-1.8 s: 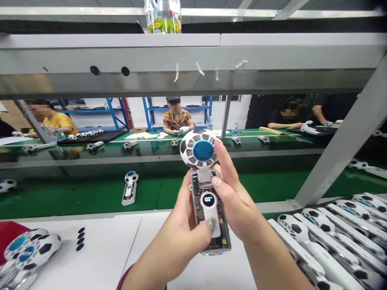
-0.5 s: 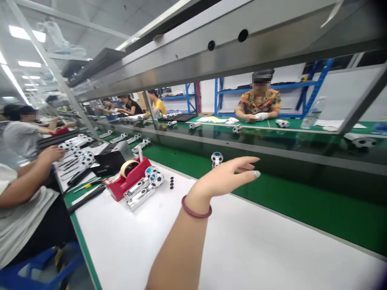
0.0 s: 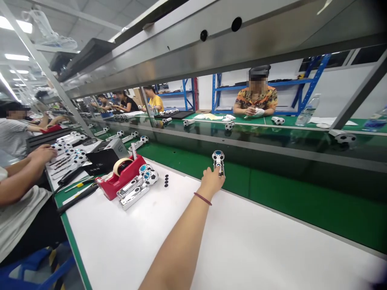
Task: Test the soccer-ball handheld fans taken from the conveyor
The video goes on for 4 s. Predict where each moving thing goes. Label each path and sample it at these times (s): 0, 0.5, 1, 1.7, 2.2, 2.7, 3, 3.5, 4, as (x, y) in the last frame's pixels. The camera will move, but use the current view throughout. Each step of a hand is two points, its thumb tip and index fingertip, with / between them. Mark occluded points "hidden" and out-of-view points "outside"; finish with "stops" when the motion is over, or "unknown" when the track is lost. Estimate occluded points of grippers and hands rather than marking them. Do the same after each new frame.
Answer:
soccer-ball handheld fan: (218, 164) (230, 157) (247, 147) outside hidden hidden hidden hidden hidden

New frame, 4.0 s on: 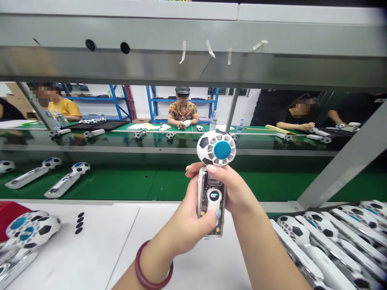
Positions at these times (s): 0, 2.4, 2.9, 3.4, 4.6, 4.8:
soccer-ball handheld fan: (213, 183) (279, 171) stops
soccer-ball handheld fan: (68, 180) (68, 180) (107, 178) (126, 177) hidden hidden
left hand: (220, 207)/(211, 174) (131, 170)/(135, 162) (118, 190)/(112, 186) (122, 180)/(119, 175) (207, 187)/(204, 172) (212, 191)/(206, 174)

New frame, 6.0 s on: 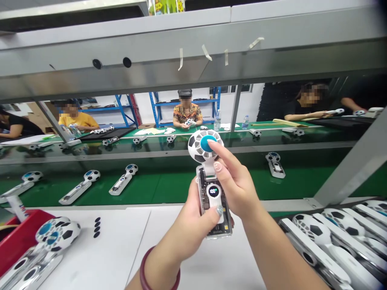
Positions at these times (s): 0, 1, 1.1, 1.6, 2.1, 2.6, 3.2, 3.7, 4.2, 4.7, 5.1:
soccer-ball handheld fan: (211, 183) (219, 190) (219, 191) (223, 176) (224, 169) (229, 171) (242, 176) stops
soccer-ball handheld fan: (123, 179) (123, 179) (123, 179) (123, 179) (147, 181) (164, 167) (189, 165) (200, 192) (201, 196) (204, 194) (205, 193)
left hand: (222, 205)/(213, 175) (225, 217)/(213, 175) (225, 220)/(212, 173) (153, 174)/(150, 166) (151, 192)/(143, 184) (155, 172)/(156, 169) (185, 188)/(186, 183) (206, 194)/(197, 166) (211, 207)/(199, 168) stops
right hand: (215, 165)/(206, 144) (214, 178)/(204, 182) (212, 181)/(206, 186) unknown

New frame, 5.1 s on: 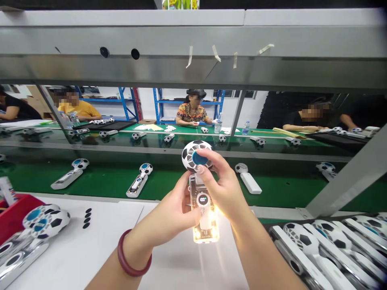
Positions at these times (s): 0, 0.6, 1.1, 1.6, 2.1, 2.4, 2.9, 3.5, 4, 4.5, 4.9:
soccer-ball handheld fan: (202, 192) (201, 191) (199, 189) (202, 192) (194, 180) (209, 177) (225, 174) (237, 172) stops
soccer-ball handheld fan: (139, 180) (139, 180) (139, 180) (139, 180) (139, 180) (139, 180) (179, 182) (191, 180) (215, 202) (211, 201) (200, 201)
left hand: (206, 205)/(199, 167) (206, 214)/(194, 168) (203, 214)/(195, 168) (205, 220)/(202, 174) (191, 202)/(186, 168) (162, 174)/(157, 156) (184, 198)/(179, 181) (188, 195)/(188, 184) (202, 206)/(198, 192) unknown
right hand: (199, 168)/(194, 154) (199, 167)/(194, 153) (199, 168)/(194, 154) (196, 167)/(220, 136) (188, 181)/(187, 168) unknown

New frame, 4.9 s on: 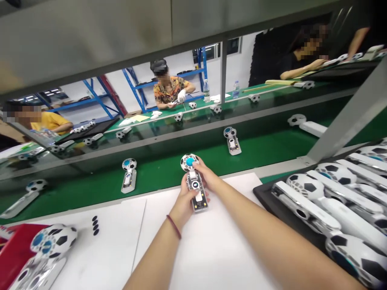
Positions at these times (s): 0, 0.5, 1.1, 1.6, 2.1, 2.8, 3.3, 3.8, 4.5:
soccer-ball handheld fan: (194, 182) (196, 182) (196, 183) (196, 183) (196, 182) (195, 159) (204, 151) (210, 145) (214, 146)
soccer-ball handheld fan: (128, 175) (128, 175) (128, 175) (128, 175) (128, 175) (128, 175) (158, 172) (165, 166) (179, 163)
left hand: (201, 188)/(191, 172) (203, 191)/(191, 171) (204, 190)/(191, 171) (205, 192)/(189, 172) (204, 192)/(190, 172) (182, 182)/(179, 168) (183, 174)/(173, 165) (167, 170)/(168, 167) (198, 181)/(196, 174)
right hand: (193, 163)/(191, 157) (189, 175)/(183, 174) (188, 175)/(183, 177) (188, 175)/(183, 178) (189, 175)/(183, 177) (195, 154)/(195, 153) unknown

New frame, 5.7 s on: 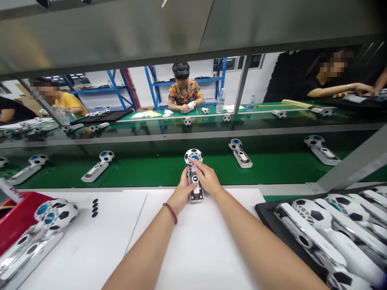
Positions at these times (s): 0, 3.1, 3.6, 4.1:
soccer-ball handheld fan: (194, 175) (217, 152) (219, 157) (219, 157)
soccer-ball handheld fan: (98, 166) (136, 164) (184, 162) (196, 178)
left hand: (199, 181)/(190, 166) (139, 176)/(142, 174) (179, 176)/(182, 174) (206, 195)/(207, 183)
right hand: (197, 170)/(189, 161) (221, 148)/(230, 135) (200, 159)/(200, 146) (205, 161)/(199, 154)

